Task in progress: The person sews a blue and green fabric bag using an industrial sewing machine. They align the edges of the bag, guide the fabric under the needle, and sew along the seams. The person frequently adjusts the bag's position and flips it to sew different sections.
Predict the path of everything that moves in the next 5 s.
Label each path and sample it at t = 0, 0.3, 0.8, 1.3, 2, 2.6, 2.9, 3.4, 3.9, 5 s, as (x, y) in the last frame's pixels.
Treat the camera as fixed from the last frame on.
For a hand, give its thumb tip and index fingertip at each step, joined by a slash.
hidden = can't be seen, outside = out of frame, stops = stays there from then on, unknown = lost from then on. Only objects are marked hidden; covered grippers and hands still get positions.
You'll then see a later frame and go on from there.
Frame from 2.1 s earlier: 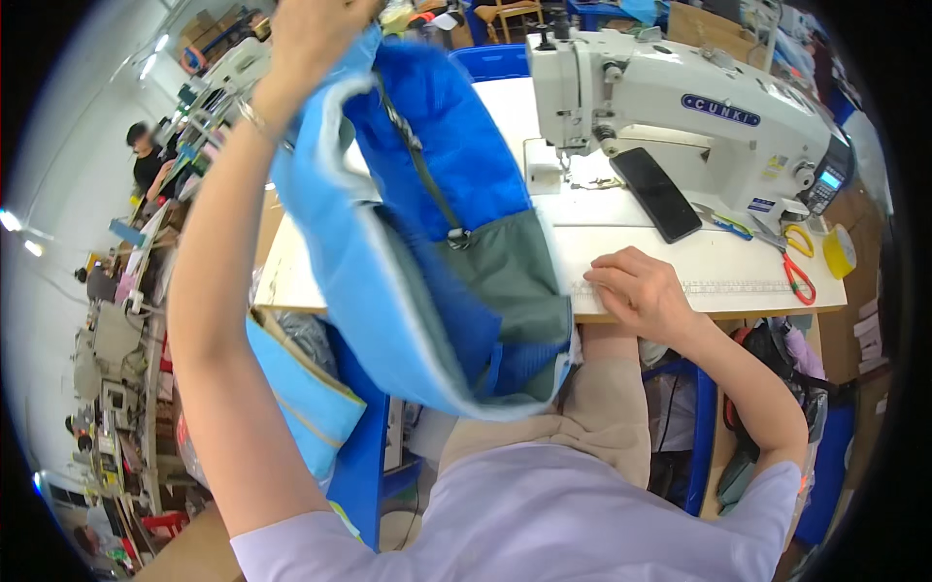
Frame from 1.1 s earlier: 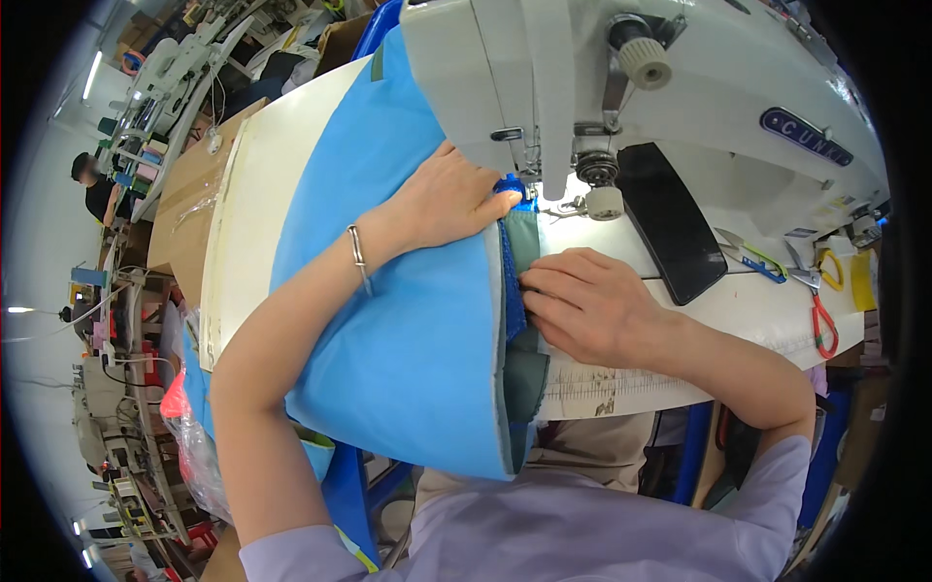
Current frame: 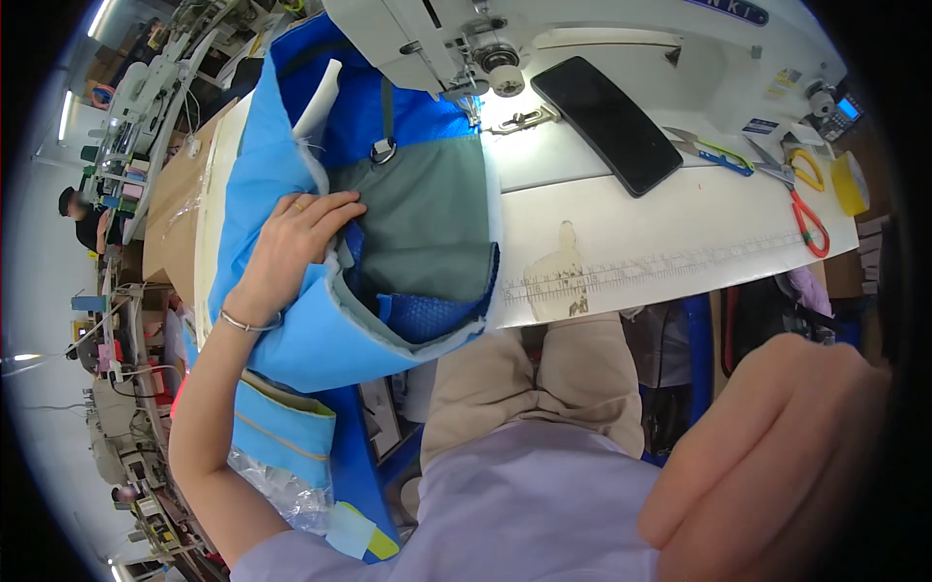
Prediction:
blue and green fabric bag: (364, 218) (359, 227) (358, 218) (359, 216) (355, 217) (360, 222) (362, 217) (360, 229) (339, 234) (321, 248)
left hand: (322, 244)/(356, 206) (307, 258)/(336, 224) (456, 215)/(491, 198) (451, 202)/(440, 192) (435, 211)/(421, 207) (461, 203)/(452, 199) (473, 221)/(461, 210) (464, 241)/(466, 226) (376, 301)/(404, 275) (407, 214)/(388, 184)
right hand: outside outside (532, 208)/(535, 198) (498, 207)/(485, 184) (499, 244)/(482, 197) (504, 258)/(497, 223) (511, 253)/(502, 228) (530, 191)/(490, 164) (498, 327)/(454, 288) (485, 239)/(464, 211)

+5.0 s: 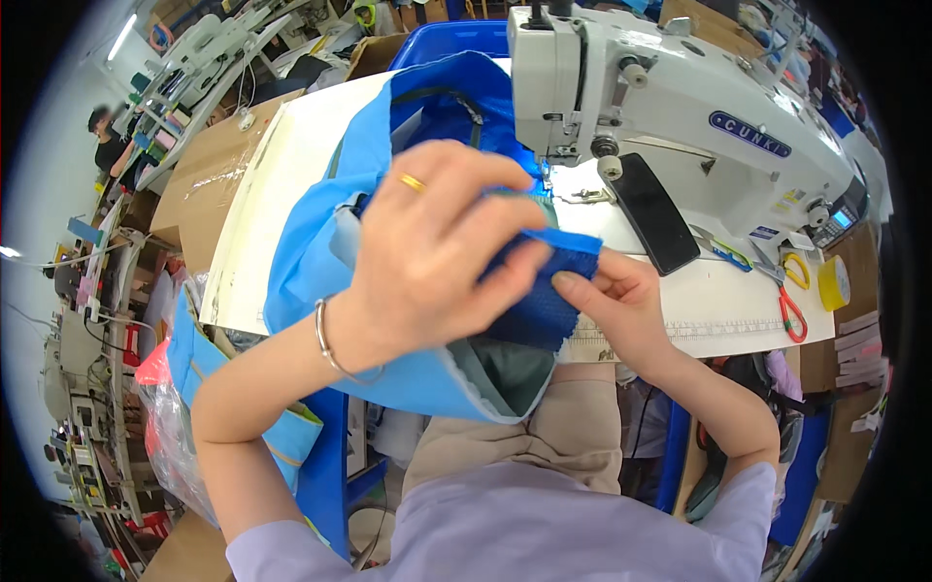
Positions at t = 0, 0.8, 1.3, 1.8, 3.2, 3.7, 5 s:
blue and green fabric bag: (422, 247) (432, 232) (430, 239) (440, 245) (426, 228) (424, 225) (432, 230)
left hand: (521, 240)/(532, 211) (545, 280)/(558, 264) (517, 204)/(518, 192) (519, 210)/(525, 199) (505, 220)/(532, 202) (512, 215)/(531, 199) (502, 206)/(529, 195)
right hand: (558, 280)/(543, 254) (565, 289)/(570, 275) (551, 301)/(550, 274) (547, 312)/(550, 283) (557, 304)/(542, 277) (559, 292)/(551, 272) (539, 317)/(535, 291)

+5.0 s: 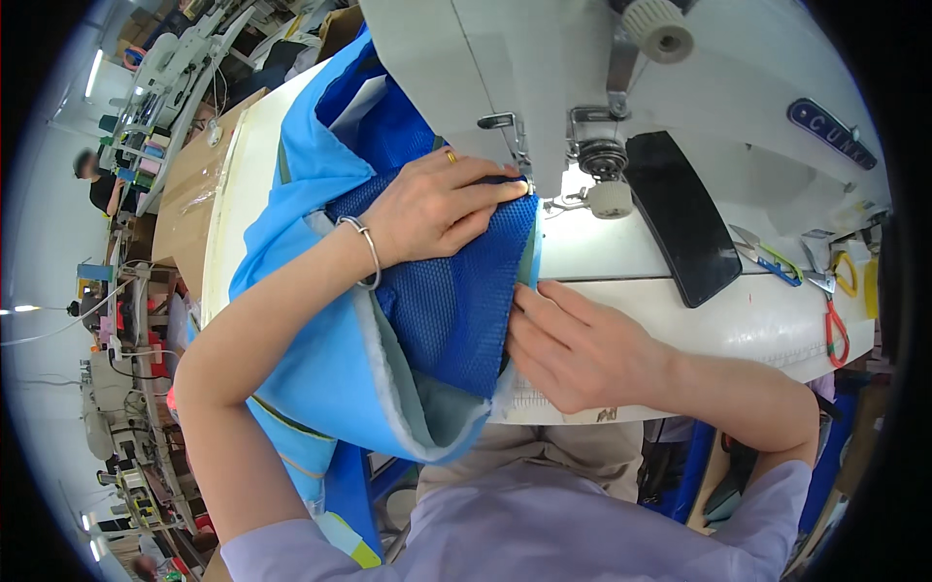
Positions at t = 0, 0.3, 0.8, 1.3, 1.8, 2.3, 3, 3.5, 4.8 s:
blue and green fabric bag: (393, 262) (386, 261) (389, 252) (382, 258) (356, 298) (357, 275) (406, 298) (391, 310) (397, 291)
left hand: (482, 210)/(516, 194) (484, 251)/(519, 230) (492, 247)/(526, 229) (424, 384)/(475, 364) (478, 518)/(499, 503) (312, 346)/(320, 334) (433, 474)/(442, 425) (346, 436)/(277, 447) (461, 319)/(478, 256)
right hand: (532, 356)/(525, 327) (548, 351)/(544, 333) (559, 348)/(549, 332) (556, 310)/(547, 298) (466, 412)/(471, 369) (485, 450)/(485, 447) (506, 473)/(494, 457) (508, 406)/(509, 370) (510, 432)/(503, 404)

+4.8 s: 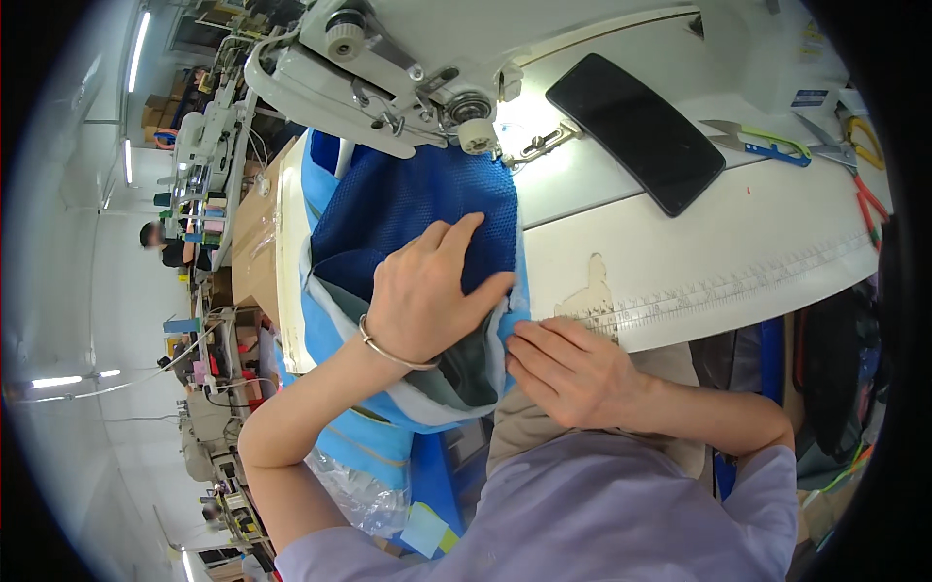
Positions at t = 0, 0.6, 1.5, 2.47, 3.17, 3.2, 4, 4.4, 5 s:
blue and green fabric bag: (408, 269) (408, 271) (405, 265) (398, 233) (372, 237) (372, 239) (427, 284) (423, 285) (419, 301)
left hand: (473, 284)/(474, 226) (455, 221)/(453, 184) (477, 303)/(505, 261) (496, 241)/(518, 204) (511, 459)/(540, 453) (511, 452)/(540, 449) (246, 303)/(253, 280) (462, 224)/(467, 180) (455, 226)/(463, 185)
right hand: (536, 383)/(521, 354) (533, 378)/(518, 353) (537, 381)/(525, 353) (546, 339)/(539, 314) (390, 250)/(427, 245) (378, 256)/(416, 252) (511, 480)/(500, 468) (501, 379)/(510, 363) (457, 470)/(493, 453)

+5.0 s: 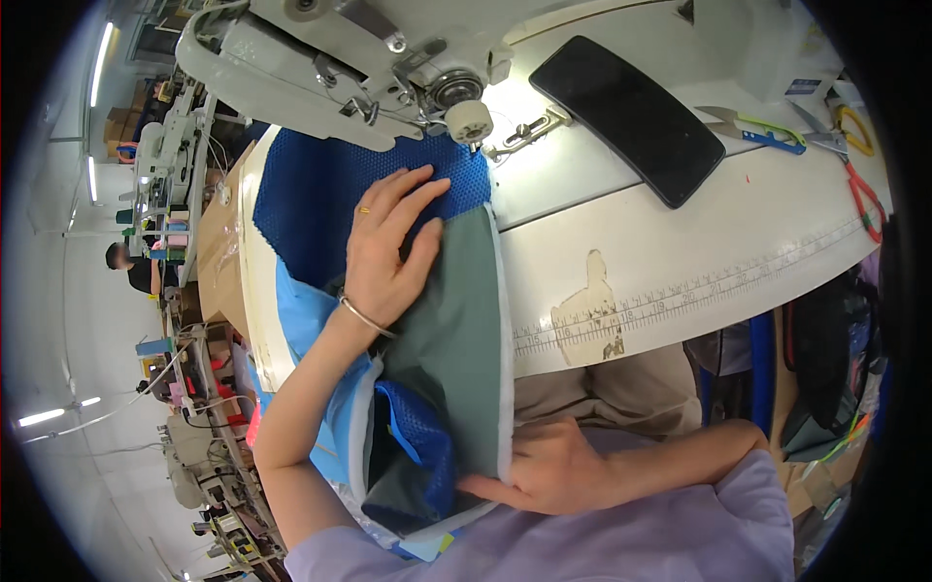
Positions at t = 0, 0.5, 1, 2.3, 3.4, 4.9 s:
blue and green fabric bag: (400, 313) (392, 315) (389, 295) (394, 277) (392, 271) (393, 257)
left hand: (434, 227)/(441, 181) (442, 242)/(453, 207) (440, 241)/(460, 206) (449, 239)/(482, 203) (464, 241)/(488, 185) (474, 205)/(497, 164)
right hand: (458, 489)/(493, 467) (475, 485)/(506, 466) (522, 286)/(517, 261) (548, 284)/(521, 261) (546, 321)/(524, 307) (542, 234)/(513, 215)

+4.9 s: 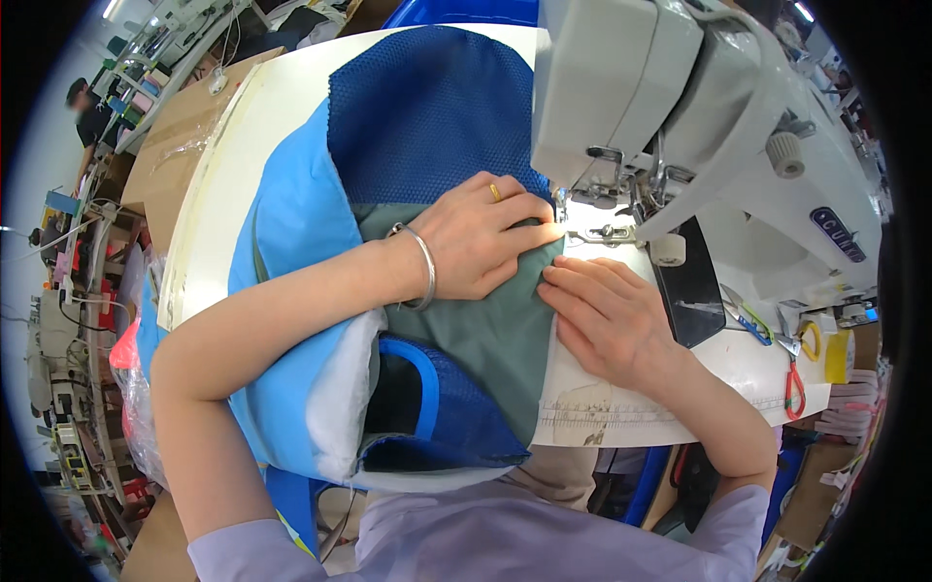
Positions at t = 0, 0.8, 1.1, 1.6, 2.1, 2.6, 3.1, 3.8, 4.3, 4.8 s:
blue and green fabric bag: (400, 262) (394, 246) (393, 246) (395, 257) (384, 294) (399, 364) (405, 302) (414, 352) (411, 361) (401, 352)
left hand: (505, 255)/(554, 234) (504, 249)/(539, 232) (512, 250)/(544, 232) (341, 136)/(379, 101) (305, 291)/(287, 292) (346, 358)/(371, 309) (462, 287)/(488, 240) (508, 311)/(557, 326) (500, 286)/(529, 296) (485, 323)/(511, 338)
right hand: (561, 315)/(553, 289) (557, 314)/(549, 280) (559, 313)/(550, 280) (569, 306)/(546, 270) (438, 517)/(402, 409) (399, 547)/(369, 535) (477, 426)/(515, 378) (407, 530)/(414, 513) (412, 532)/(430, 521) (420, 518)/(431, 510)

